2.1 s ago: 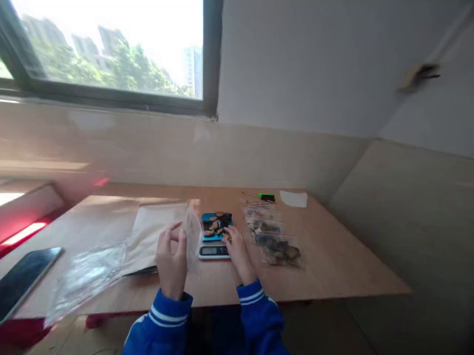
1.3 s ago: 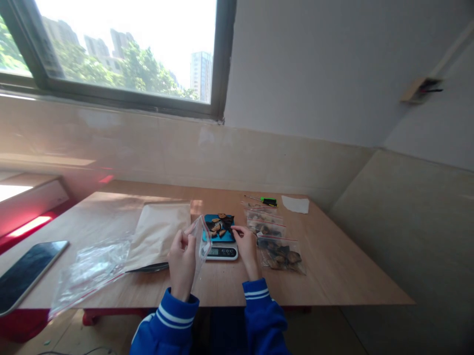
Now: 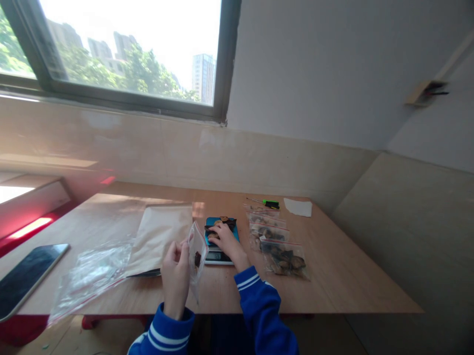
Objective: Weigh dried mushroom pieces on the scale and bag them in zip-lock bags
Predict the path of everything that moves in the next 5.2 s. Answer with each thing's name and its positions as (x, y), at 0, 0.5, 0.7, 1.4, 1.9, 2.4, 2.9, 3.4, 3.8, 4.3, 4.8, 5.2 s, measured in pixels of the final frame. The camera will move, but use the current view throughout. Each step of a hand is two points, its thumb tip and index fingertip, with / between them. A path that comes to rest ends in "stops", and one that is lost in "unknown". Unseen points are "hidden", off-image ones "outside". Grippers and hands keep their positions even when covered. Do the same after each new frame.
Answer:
clear zip-lock bag: (197, 259) (198, 264) (200, 260) (199, 260) (201, 261) (203, 265) (203, 265) (196, 265) (195, 264) (197, 292) (215, 289) (208, 284)
handful of dried mushroom pieces: (212, 234) (200, 236) (202, 243) (194, 250) (197, 256) (199, 258) hidden hidden hidden hidden hidden hidden
handful of dried mushroom pieces: (229, 223) (229, 223) (229, 223) (226, 226) (229, 227) (228, 222) (203, 261) (198, 263) (196, 261) hidden hidden hidden
left hand: (189, 241)/(186, 256) (190, 240)/(190, 254) (190, 240)/(194, 248) (187, 243)/(188, 253) (191, 245)/(190, 258) (195, 242)/(193, 256) (190, 242)/(192, 253) (186, 245)/(183, 257) (184, 244)/(181, 255) (197, 255)/(191, 262) (185, 266)/(202, 271) (187, 262)/(190, 261)
right hand: (209, 238)/(206, 230) (210, 235)/(200, 238) (199, 243)/(198, 244) (220, 239)/(223, 218) (228, 231)/(226, 227) (234, 216)/(229, 215) (218, 219)/(213, 215) (221, 222)/(217, 218) (207, 236)/(201, 223) (216, 266)/(209, 255) (252, 254)/(248, 272) (246, 256)/(235, 266)

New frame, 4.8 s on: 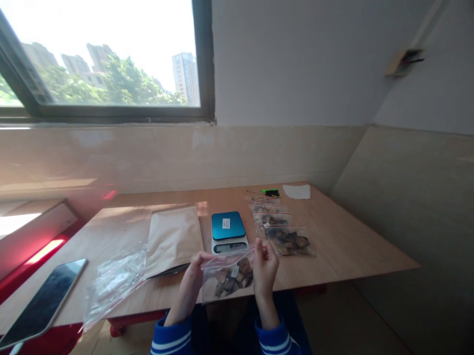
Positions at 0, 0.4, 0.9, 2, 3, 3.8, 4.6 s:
clear zip-lock bag: (229, 275) (222, 272) (219, 265) (222, 266) (227, 260) (222, 268) (224, 272)
left hand: (199, 259)/(214, 262) (199, 256)/(202, 255) (192, 248)/(196, 250) (195, 251)/(198, 254) (203, 251)/(208, 256) (216, 256)/(215, 256) (219, 260)/(220, 259)
right hand: (258, 239)/(257, 257) (253, 242)/(244, 254) (244, 239)/(237, 245) (250, 241)/(244, 248) (253, 244)/(255, 228) (227, 250)/(226, 258) (229, 253)/(225, 261)

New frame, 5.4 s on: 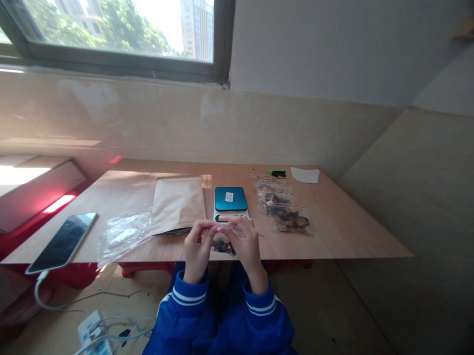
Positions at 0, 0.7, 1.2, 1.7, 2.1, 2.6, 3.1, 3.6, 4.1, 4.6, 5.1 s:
clear zip-lock bag: (222, 240) (220, 241) (217, 240) (217, 238) (215, 240) (219, 241) (217, 240) (217, 243) (218, 240) (213, 237) (207, 237)
left hand: (216, 227)/(216, 226) (212, 227)/(210, 229) (209, 225)/(208, 228) (205, 225)/(205, 226) (205, 225)/(204, 226) (212, 229)/(211, 230) (214, 230)/(214, 230) (211, 230)/(212, 230) (213, 231)/(212, 227) (204, 225)/(204, 225) (190, 219)/(191, 219)
right hand: (220, 225)/(219, 222) (217, 230)/(212, 230) (219, 228)/(211, 229) (226, 226)/(220, 233) (217, 238)/(221, 215) (229, 225)/(224, 233) (217, 229)/(217, 228) (215, 229)/(214, 228) (225, 227)/(218, 232) (231, 225)/(222, 229) (227, 230)/(220, 229)

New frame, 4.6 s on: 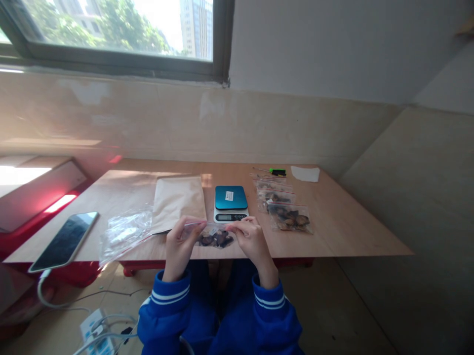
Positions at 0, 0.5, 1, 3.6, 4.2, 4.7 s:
clear zip-lock bag: (213, 236) (207, 236) (254, 225) (288, 220) stops
left hand: (204, 224)/(204, 224) (190, 219)/(192, 219) (199, 220)/(206, 219) (187, 208)/(190, 204) stops
right hand: (231, 224)/(222, 228) (227, 229)/(220, 228) (280, 210)/(273, 212) (197, 224)/(188, 221) (194, 227)/(180, 227) (192, 232)/(179, 232)

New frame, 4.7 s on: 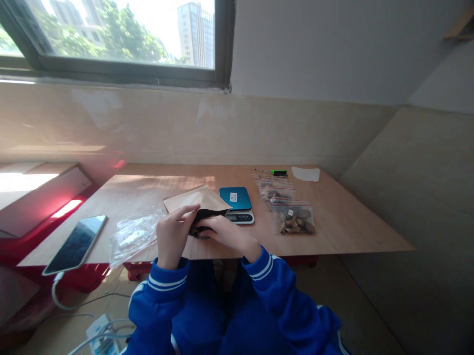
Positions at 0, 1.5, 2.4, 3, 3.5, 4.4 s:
handful of dried mushroom pieces: (199, 231) (230, 196) (235, 196) stops
handful of dried mushroom pieces: hidden hidden hidden (204, 225) (208, 224) (234, 198)
left hand: (196, 210)/(199, 207) (187, 205)/(189, 202) (195, 209)/(197, 206) (197, 211)/(200, 207) (196, 210)/(199, 206) (188, 204)/(189, 200)
right hand: (200, 232)/(188, 232) (233, 194)/(232, 187) unknown

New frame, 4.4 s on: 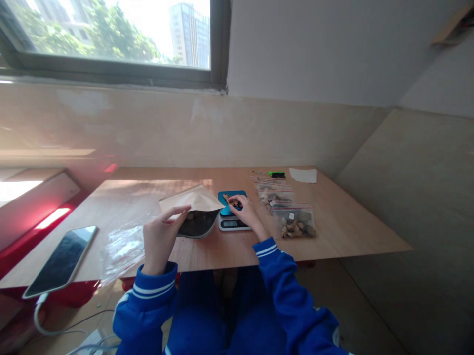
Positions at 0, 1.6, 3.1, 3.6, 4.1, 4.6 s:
left hand: (186, 213)/(187, 208) (194, 223)/(196, 217) (177, 214)/(178, 209) (181, 214)/(182, 209) (191, 227)/(191, 221) (193, 227)/(193, 222)

